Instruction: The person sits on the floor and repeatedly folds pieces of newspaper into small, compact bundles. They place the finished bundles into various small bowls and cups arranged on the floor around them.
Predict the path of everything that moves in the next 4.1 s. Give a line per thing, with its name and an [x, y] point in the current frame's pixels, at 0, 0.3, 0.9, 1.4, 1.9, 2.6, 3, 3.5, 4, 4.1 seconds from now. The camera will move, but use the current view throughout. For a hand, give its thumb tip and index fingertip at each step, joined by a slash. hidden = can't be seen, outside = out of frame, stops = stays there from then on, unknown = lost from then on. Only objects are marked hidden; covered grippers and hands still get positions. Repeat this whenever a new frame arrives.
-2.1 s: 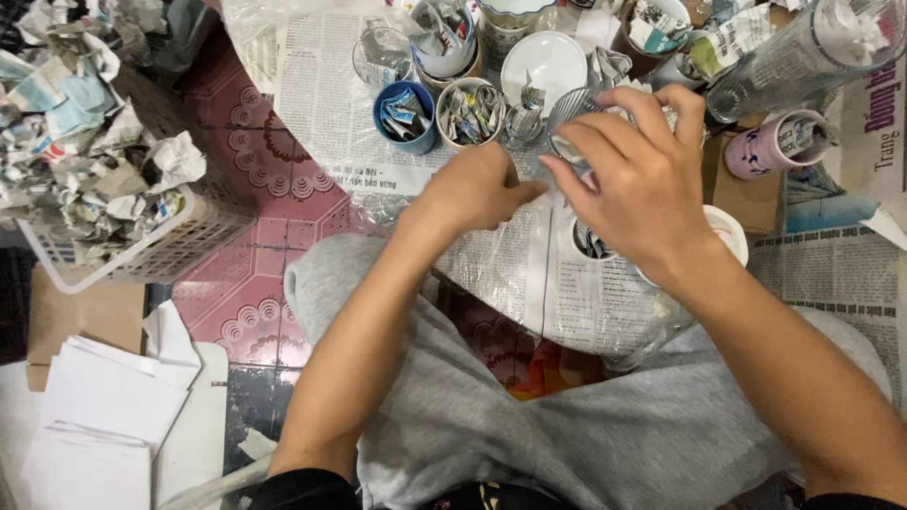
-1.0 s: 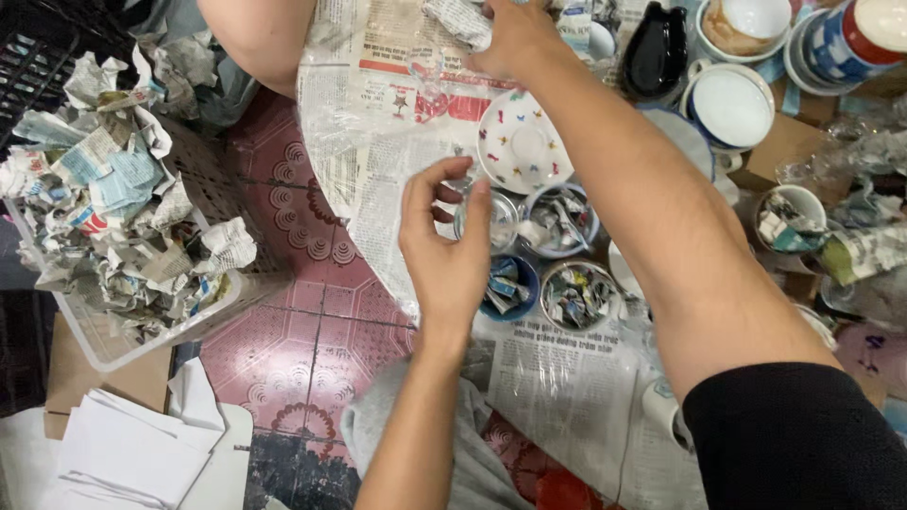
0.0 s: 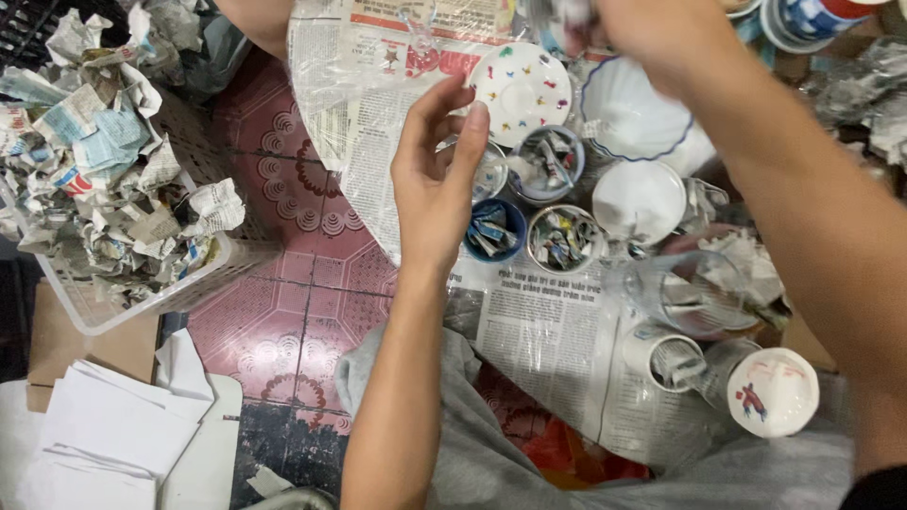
blue-printed newspaper piece: [546, 20] [642, 164] [738, 378] [670, 417] [651, 441] [657, 497] [656, 479] [636, 485] [646, 487] [650, 483]
white newspaper piece with photo and red headline: [575, 20] [586, 217] [587, 370] [564, 285] [593, 420] stops
left hand: [486, 123]/[461, 85] [596, 236]/[573, 153] [590, 353]/[570, 325] [570, 275]/[528, 241] [604, 486]/[631, 400] outside/[628, 493] outside/[632, 426] [623, 504]/[648, 460] outside/[630, 448] outside/[630, 452]
right hand: outside [592, 266]/[609, 202] [689, 429]/[691, 394] [656, 452]/[664, 447] [623, 449]/[686, 414] [646, 502]/[689, 475] [655, 497]/[701, 476] outside/[676, 492] outside/[667, 468] outside/[675, 465]

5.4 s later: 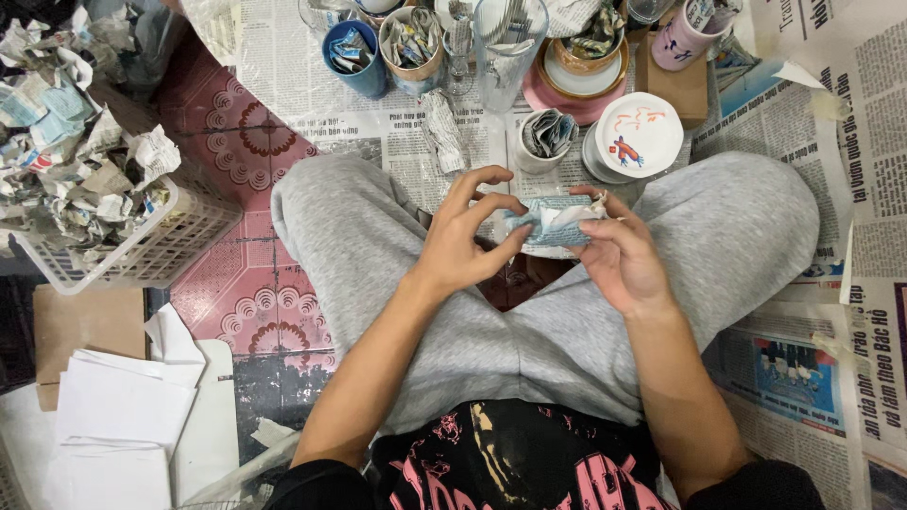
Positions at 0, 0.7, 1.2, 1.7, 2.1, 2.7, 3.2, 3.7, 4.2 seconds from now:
blue-printed newspaper piece: [553, 222] [553, 217] [547, 210] [526, 247] [518, 266] [504, 239] [508, 258] stops
left hand: [521, 233]/[516, 211] [523, 232]/[516, 220] [491, 217]/[492, 218] [520, 259]/[533, 210] [509, 312]/[540, 241] [499, 275]/[516, 218] [495, 287]/[526, 235] [495, 290]/[522, 235] [497, 297]/[522, 240]
right hand: [588, 225]/[575, 193] [590, 221]/[573, 188] [583, 220]/[575, 186] [532, 273]/[532, 225] [520, 297]/[529, 260] [526, 282]/[538, 267] [533, 266]/[528, 249] [533, 277]/[535, 250] [522, 285]/[530, 251]

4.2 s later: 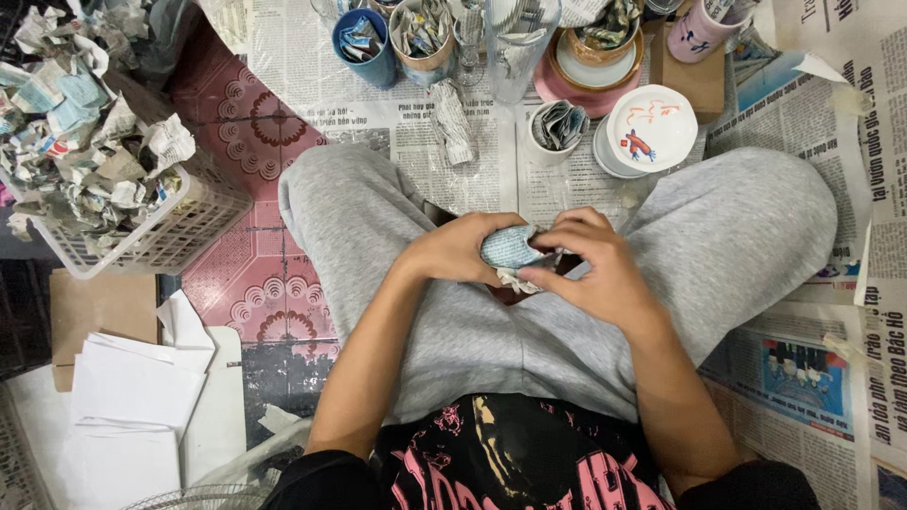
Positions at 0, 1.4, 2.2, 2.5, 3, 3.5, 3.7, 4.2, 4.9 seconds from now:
blue-printed newspaper piece: [514, 252] [511, 192] [530, 185] [547, 181] [554, 191] [521, 211] [526, 197] [477, 173] [485, 185]
left hand: [502, 291]/[529, 234] [508, 185]/[518, 169] [489, 167]/[502, 170] [485, 164]/[502, 169] [491, 168]/[511, 173] [525, 216]/[526, 194] [514, 242]/[513, 175] [443, 183]/[443, 151] [455, 198]/[474, 169]
right hand: [528, 280]/[537, 245] [520, 261]/[513, 221] [565, 244]/[584, 181] [616, 219]/[627, 177] [608, 211]/[635, 187] [521, 255]/[544, 220] [534, 230]/[562, 206] [556, 191]/[566, 185] [566, 182]/[580, 173]

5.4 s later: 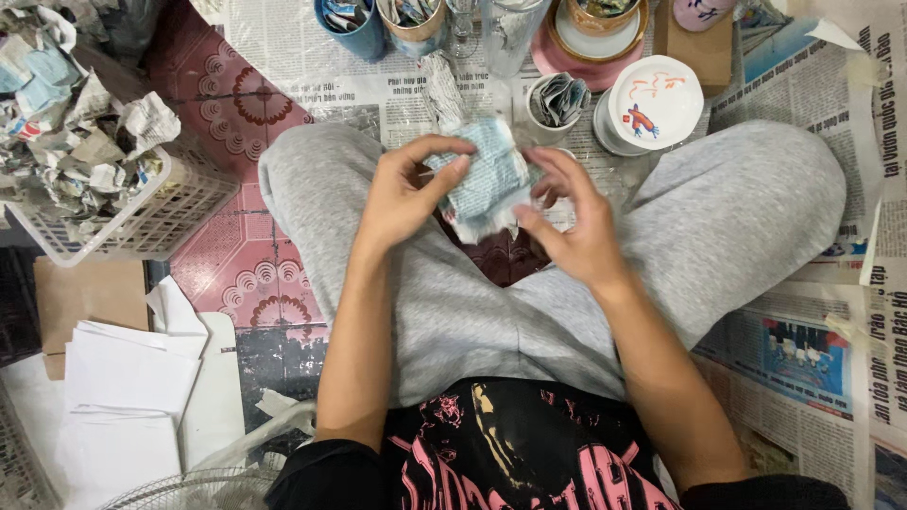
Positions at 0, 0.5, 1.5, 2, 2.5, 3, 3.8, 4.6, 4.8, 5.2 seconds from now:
blue-printed newspaper piece: [485, 176] [484, 191] [508, 217] [517, 227] [512, 221] [529, 217] [526, 210] [561, 168] [575, 165] [566, 166]
left hand: [462, 166]/[468, 148] [464, 176]/[448, 109] [482, 197]/[492, 171] [464, 205]/[483, 192] [477, 214]/[488, 202] [507, 243]/[526, 215] [497, 205]/[502, 197] [538, 168]/[543, 145] [552, 165]/[553, 148] [546, 186]/[555, 149]
right hand: [516, 212]/[538, 154] [521, 205]/[533, 167] [530, 216]/[541, 160] [555, 209]/[551, 199] [539, 221]/[551, 179] [530, 216]/[543, 191] [529, 213]/[538, 195] [565, 187]/[570, 161] [584, 177]/[590, 154] [578, 178]/[573, 159]

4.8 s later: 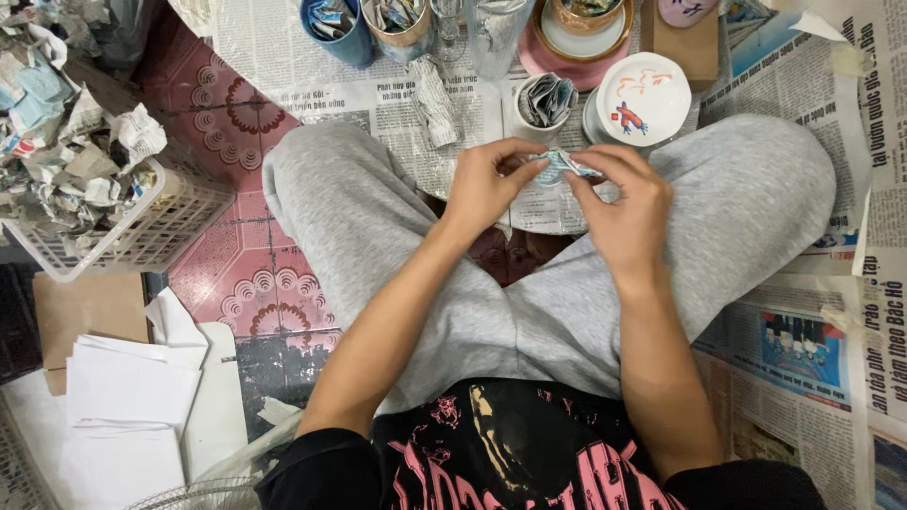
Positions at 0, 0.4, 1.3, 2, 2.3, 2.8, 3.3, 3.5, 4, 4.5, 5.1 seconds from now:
blue-printed newspaper piece: [561, 166] [553, 167] [483, 114] [488, 90] stops
small white cup: [547, 169] [549, 171] [482, 123] [488, 100] stops
white newspaper piece with photo and red headline: [434, 103] [434, 103] [434, 103] [434, 103] [434, 103] [418, 91] [488, 168] [499, 189] [500, 221] [528, 160] [550, 146]
left hand: [542, 166]/[542, 149] [537, 188]/[544, 151] [492, 140]/[470, 90] [499, 115]/[467, 61] [481, 117]/[459, 51] [446, 118]/[398, 91] [451, 164]/[499, 163] [476, 175]/[521, 183] [480, 200]/[515, 225] [449, 135]/[500, 138] [509, 170]/[518, 160]
right hand: [572, 177]/[577, 155] [567, 179]/[562, 160] [510, 182]/[528, 134] [482, 241]/[484, 208] [483, 242]/[485, 210] [486, 243]/[489, 211] [521, 195]/[532, 154] [533, 206]/[557, 136] [527, 242]/[513, 200] [554, 198]/[556, 171] [583, 160]/[573, 159]

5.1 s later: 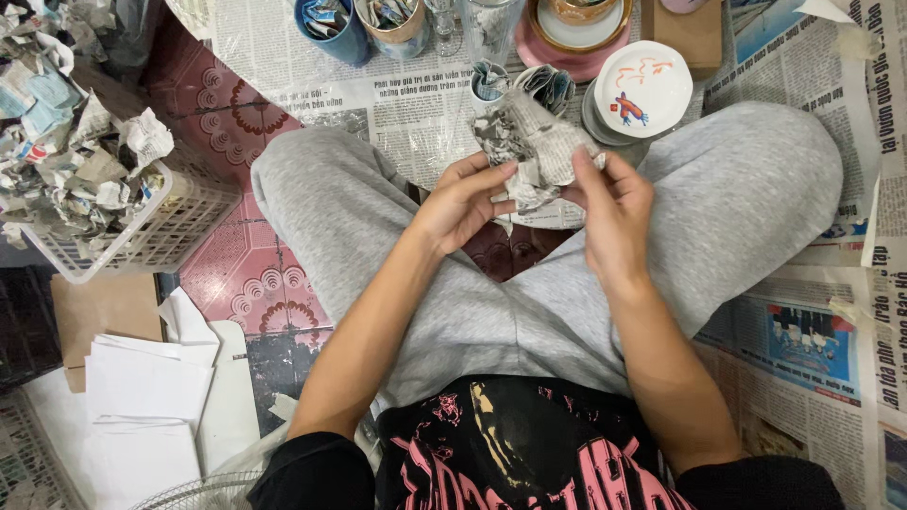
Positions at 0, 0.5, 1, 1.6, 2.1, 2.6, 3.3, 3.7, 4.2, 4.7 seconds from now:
white newspaper piece with photo and red headline: [531, 146] [522, 158] [533, 160] [551, 148] [554, 146] [573, 150] [588, 149] [588, 175] [592, 205] [531, 184]
small clear shot glass: hidden hidden hidden hidden hidden hidden [465, 141] [458, 128] stops
left hand: [506, 167]/[515, 156] [485, 144]/[513, 148] [496, 148]/[504, 151] [491, 142]/[502, 149] [513, 165]/[502, 143] [511, 165]/[500, 147] [482, 147]/[472, 133] [475, 138]/[462, 110] [461, 150]/[442, 102] [504, 195]/[513, 160]
right hand: [581, 155]/[571, 153] [577, 158]/[561, 152] [601, 156]/[583, 143] [641, 148]/[619, 124] [639, 152]/[623, 128] [669, 155]/[653, 116] [719, 148]/[696, 111] [722, 140]/[695, 105] [695, 154]/[661, 118] [612, 176]/[654, 108]

